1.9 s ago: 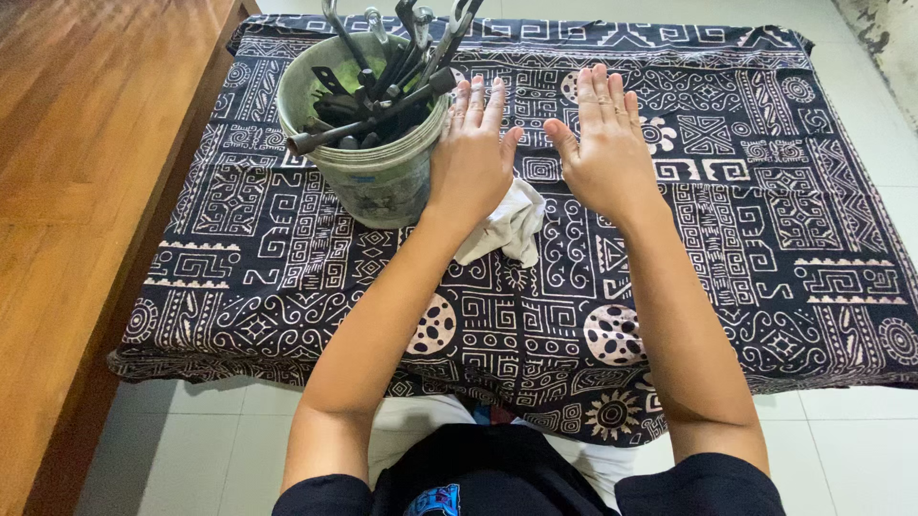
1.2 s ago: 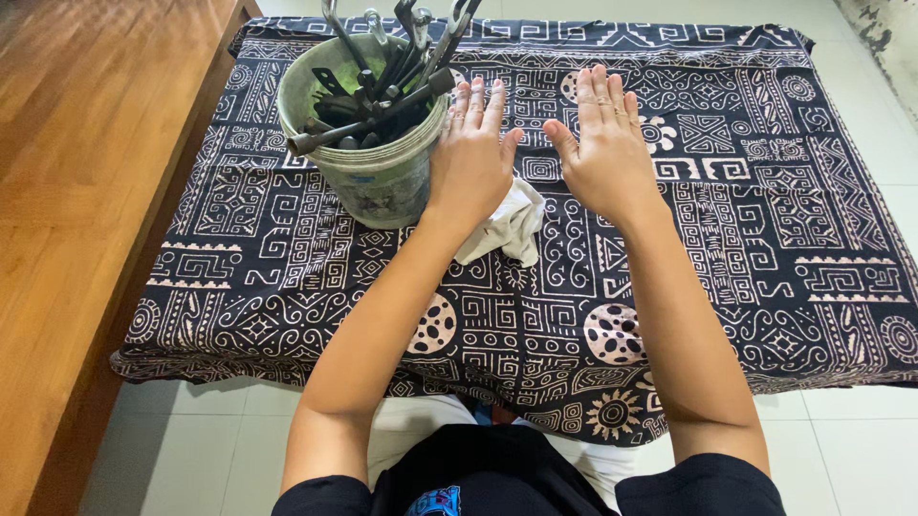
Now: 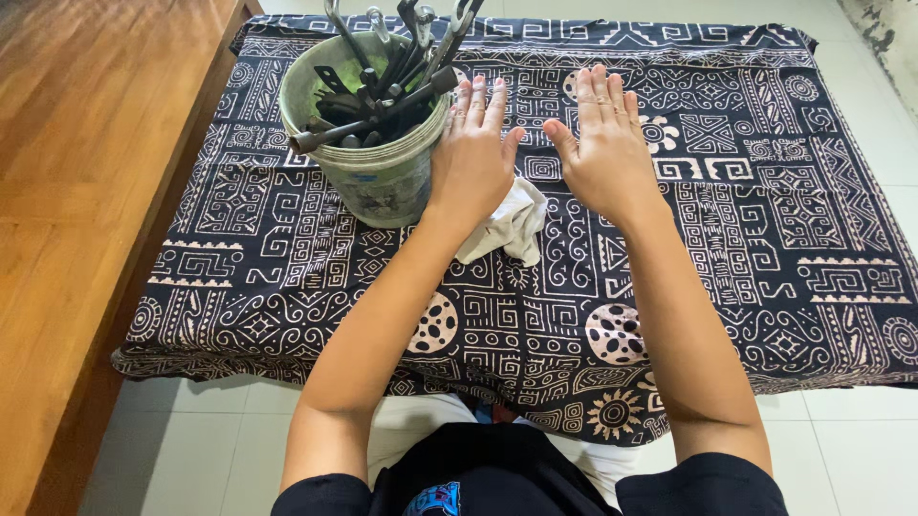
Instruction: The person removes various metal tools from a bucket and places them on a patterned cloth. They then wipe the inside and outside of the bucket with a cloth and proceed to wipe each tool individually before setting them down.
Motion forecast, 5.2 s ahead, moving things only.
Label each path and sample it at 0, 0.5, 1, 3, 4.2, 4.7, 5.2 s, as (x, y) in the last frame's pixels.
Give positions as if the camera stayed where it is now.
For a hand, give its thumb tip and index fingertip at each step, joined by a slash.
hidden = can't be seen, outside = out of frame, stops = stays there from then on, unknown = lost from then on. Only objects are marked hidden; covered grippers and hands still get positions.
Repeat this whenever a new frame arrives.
crumpled white rag: (509, 226) (509, 226) (509, 226) (509, 226) (442, 239) (404, 244) (404, 244)
dark three-way socket wrench: (376, 119) (376, 119) (376, 119) (376, 119) (376, 119) (360, 86) (339, 41)
left hand: (520, 129)/(497, 81) (519, 130)/(497, 82) (517, 132)/(496, 84) (374, 155)/(365, 140) (440, 262)/(435, 207) (379, 100)/(361, 89) (308, 73)/(310, 64)

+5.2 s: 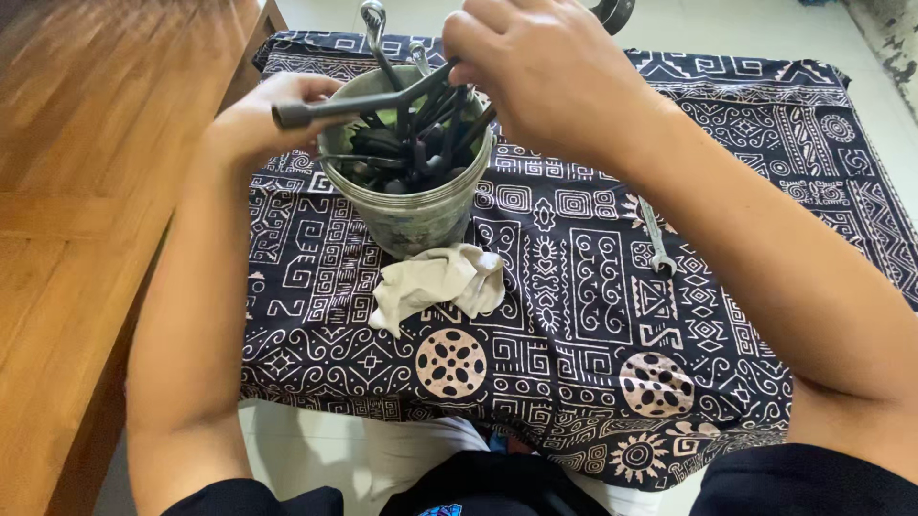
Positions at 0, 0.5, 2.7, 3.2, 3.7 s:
dark three-way socket wrench: (402, 97) hidden (599, 211) stops
long dark offset wrench: (488, 115) (488, 115) hidden (683, 138) (647, 202)

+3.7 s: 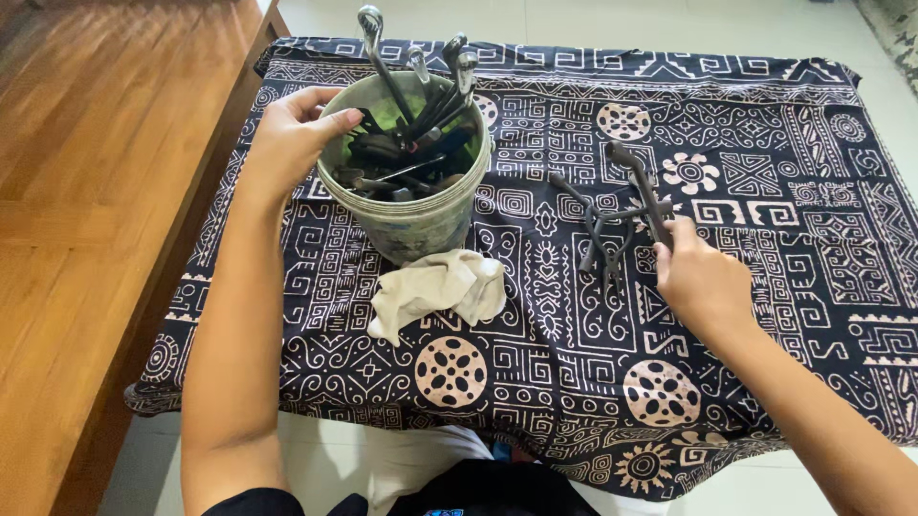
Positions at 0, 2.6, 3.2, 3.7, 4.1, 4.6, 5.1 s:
long dark offset wrench: (650, 204) (668, 258) stops
pair of long ring wrenches: (387, 77) (716, 96) (650, 218) (640, 243) stops
thin silver socket wrench: hidden (450, 122) (450, 122) (450, 122) (439, 108) (425, 90) (625, 130)
right hand: (660, 251)/(674, 235) (761, 43)/(754, 58) (618, 274)/(652, 263) (602, 289)/(624, 240) (449, 137)/(397, 84) (455, 72)/(454, 52) (647, 166)/(656, 167)

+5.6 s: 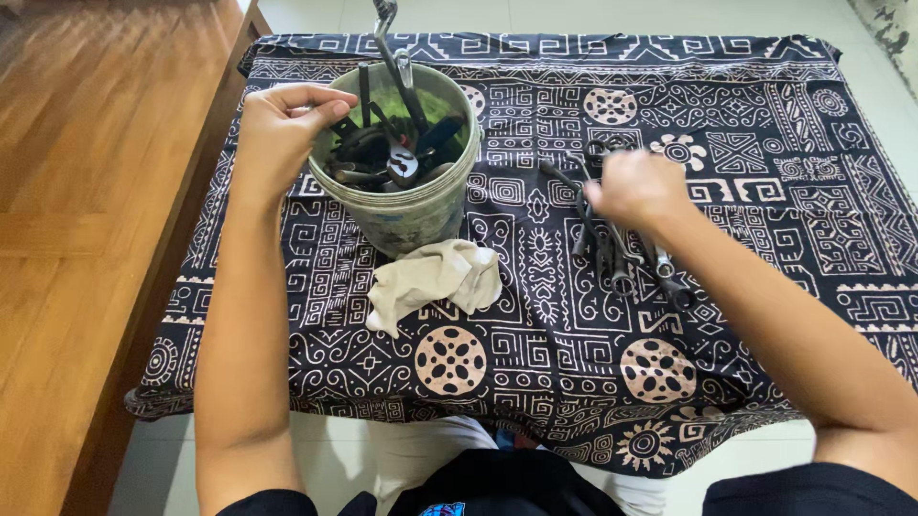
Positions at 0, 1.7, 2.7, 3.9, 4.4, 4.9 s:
thin silver socket wrench: (585, 172) (606, 206) stops
long silver ring wrench: (399, 75) (633, 27) (604, 252) stops
metal tool with red band: hidden (390, 102) (390, 102) (371, 99) (399, 90) hidden
left hand: (347, 107)/(351, 97) (343, 105)/(335, 78) (342, 109)/(336, 86) (334, 100)/(325, 78) stops
right hand: (589, 183)/(619, 178) outside (555, 223)/(567, 184) (371, 111)/(374, 58) (398, 65)/(401, 48) unknown

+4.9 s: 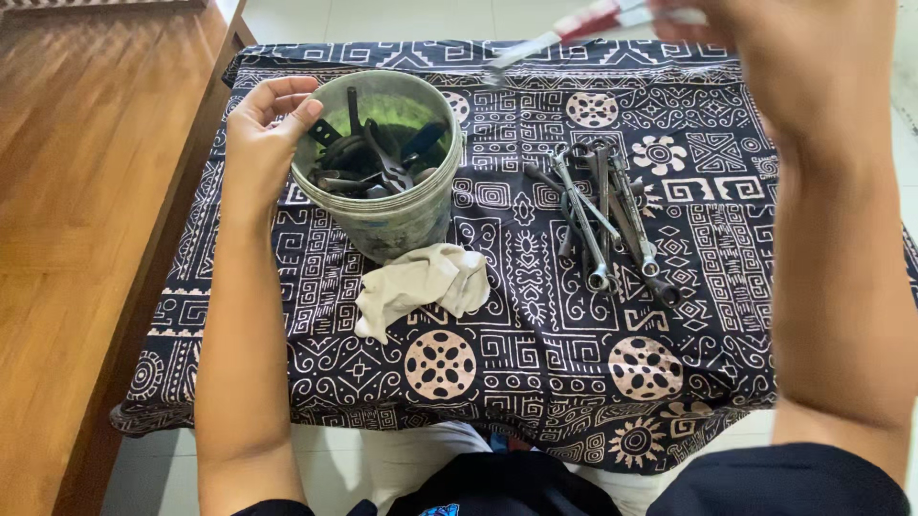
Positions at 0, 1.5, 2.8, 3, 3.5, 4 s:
dark metal pliers: (387, 162) hidden (632, 235) hidden hidden hidden

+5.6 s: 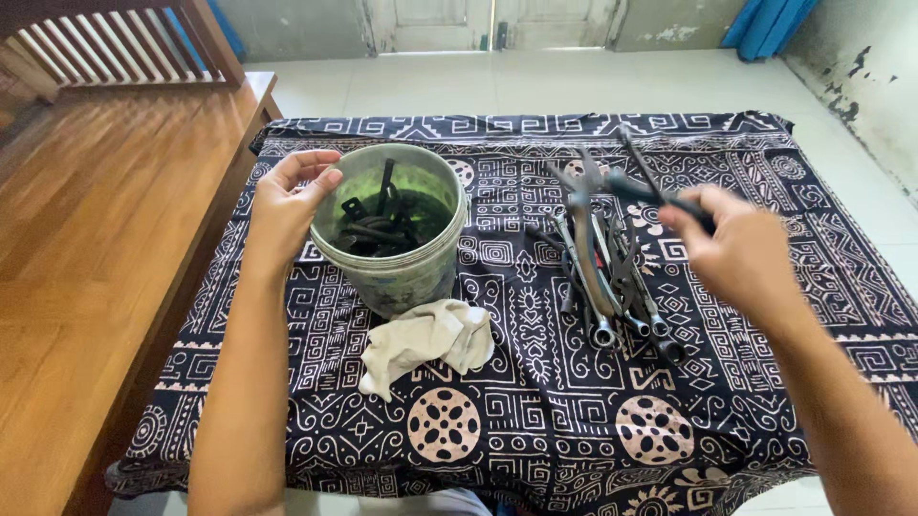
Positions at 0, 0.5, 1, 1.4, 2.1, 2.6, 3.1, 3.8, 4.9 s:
pliers with blue-gray handles: (591, 198) (602, 250) (619, 236) stops
bunch of thin black tools: (379, 218) (379, 218) (379, 218) (379, 218) (379, 218) (371, 210) (370, 208) (378, 217) (607, 117)
right hand: (663, 215)/(665, 210) (643, 273)/(657, 266) (620, 256)/(646, 228) (534, 242)/(542, 214) (386, 194)/(381, 184) (414, 228)/(403, 217) (418, 238)/(413, 228) (410, 233)/(398, 222) (621, 129)/(623, 111)

